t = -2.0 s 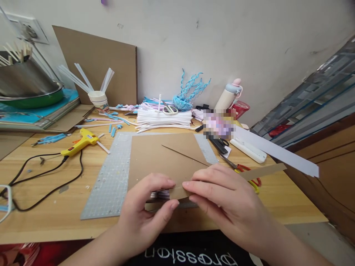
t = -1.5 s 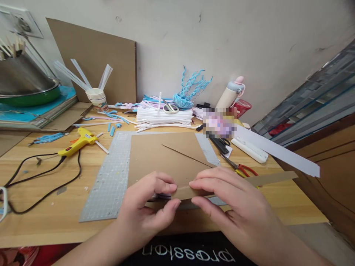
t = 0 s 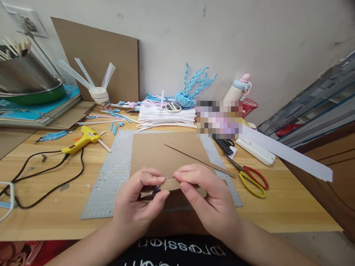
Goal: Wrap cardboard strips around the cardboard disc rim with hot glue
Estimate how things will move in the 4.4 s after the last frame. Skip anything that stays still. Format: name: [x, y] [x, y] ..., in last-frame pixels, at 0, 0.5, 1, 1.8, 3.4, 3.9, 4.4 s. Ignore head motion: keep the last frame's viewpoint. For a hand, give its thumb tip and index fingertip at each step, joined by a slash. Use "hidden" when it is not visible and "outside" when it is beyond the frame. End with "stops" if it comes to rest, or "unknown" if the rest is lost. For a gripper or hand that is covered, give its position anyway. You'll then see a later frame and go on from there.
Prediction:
layered cardboard disc: [168, 192] [166, 184] [162, 184] [156, 188] [159, 182] [172, 185] [167, 176]
brown cardboard strip: [172, 184] [169, 177] [171, 178] [169, 184] [176, 195] [192, 174] [205, 158]
yellow hot glue gun: [85, 139] [85, 139] [85, 139] [81, 139] [72, 193] [92, 162] [109, 174]
white dried glue blob: hidden hidden hidden hidden [146, 171] [139, 141] [155, 155]
left hand: [166, 187]/[162, 185] [165, 186]/[166, 177] [175, 186]/[168, 176] [83, 144]/[75, 139] [82, 202]/[92, 196] [99, 162]/[117, 174] [114, 179]/[128, 186]
right hand: [183, 182]/[173, 183] [180, 174]/[172, 175] [183, 181]/[169, 182] [187, 189]/[167, 189] [177, 184]/[169, 183] [178, 151]/[173, 156] [159, 154]/[158, 157]

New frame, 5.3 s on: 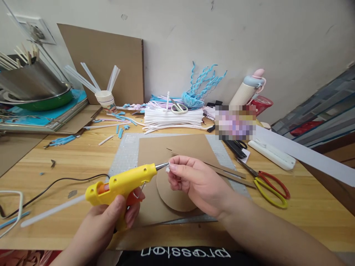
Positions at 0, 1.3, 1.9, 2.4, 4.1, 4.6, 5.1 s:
yellow hot glue gun: [122, 185] [125, 181] [114, 185] [132, 165] [124, 173] stops
white dried glue blob: [168, 169] [166, 166] [175, 158] [168, 167] hidden hidden hidden
left hand: [124, 192]/[135, 203] [121, 188]/[141, 200] [124, 189]/[132, 192] [127, 176]/[126, 167] unknown
right hand: [166, 165]/[169, 170] [163, 167]/[169, 174] [174, 159]/[179, 168] [168, 167]/[172, 168] [188, 162]/[199, 180] [188, 166]/[193, 181] [185, 168]/[190, 182]

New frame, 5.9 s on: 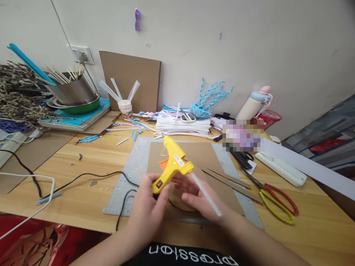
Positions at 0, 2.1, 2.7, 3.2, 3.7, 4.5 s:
layered cardboard disc: [182, 198] [182, 168] [185, 165] [183, 165] [177, 168] [176, 169]
yellow hot glue gun: [175, 161] outside [228, 160] [282, 167] [243, 182] [239, 182]
left hand: [164, 184]/[162, 180] [176, 166]/[180, 161] [177, 169]/[178, 158] [179, 168]/[182, 163] [183, 177]/[178, 168] [184, 181]/[179, 171]
right hand: [181, 195]/[174, 177] [326, 147]/[342, 136] [207, 166]/[207, 160] [250, 175]/[248, 169] [237, 187]/[229, 182] [233, 182]/[229, 191]

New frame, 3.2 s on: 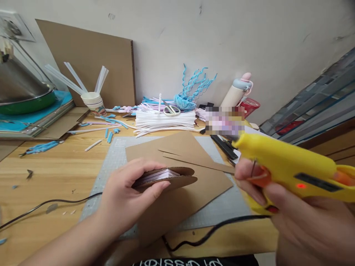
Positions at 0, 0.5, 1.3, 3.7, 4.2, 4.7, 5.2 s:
layered cardboard disc: [165, 178] [160, 183] [159, 185] [160, 181] [159, 176] [161, 172] [159, 171]
yellow hot glue gun: [288, 170] [239, 188] [235, 188] [251, 200] hidden hidden [232, 204]
left hand: [162, 179]/[165, 172] [168, 189]/[160, 179] [170, 194]/[162, 182] [166, 186]/[159, 179] [158, 179]/[156, 175] [150, 189]/[161, 180] [154, 186]/[164, 178]
right hand: [249, 181]/[245, 172] [231, 193]/[222, 186] [228, 189]/[222, 197] [233, 218]/[230, 188] unknown

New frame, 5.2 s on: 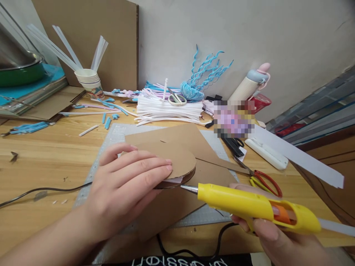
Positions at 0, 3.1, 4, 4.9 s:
layered cardboard disc: [166, 165] [163, 168] [161, 170] [137, 146]
yellow hot glue gun: [255, 209] [256, 202] hidden [187, 182]
left hand: [158, 180]/[172, 173] [162, 171]/[164, 165] [162, 170]/[163, 164] [134, 146]/[129, 139]
right hand: [246, 224]/[230, 214] [239, 211]/[233, 196] unknown

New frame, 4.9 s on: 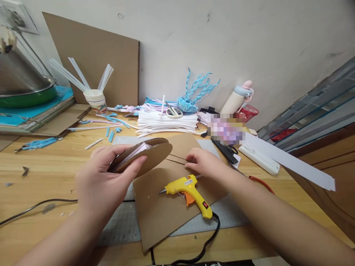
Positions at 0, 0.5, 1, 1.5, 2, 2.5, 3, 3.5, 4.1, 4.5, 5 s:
layered cardboard disc: [141, 157] [151, 163] [155, 164] stops
brown cardboard strip: [177, 157] [206, 148] [190, 161] [188, 159] [185, 155] [185, 156] [190, 155] stops
left hand: [139, 157]/[135, 151] [148, 161]/[145, 156] [152, 164]/[151, 159] [152, 165]/[151, 160] [152, 167]/[152, 163] stops
right hand: [184, 161]/[184, 156] [194, 142]/[192, 136] [199, 159]/[192, 162] [197, 157]/[188, 157] [195, 158]/[184, 153] [199, 159]/[182, 157] [198, 159]/[180, 158] [190, 162]/[170, 160] [194, 161]/[169, 159] [194, 162]/[170, 158] [196, 161]/[167, 157]

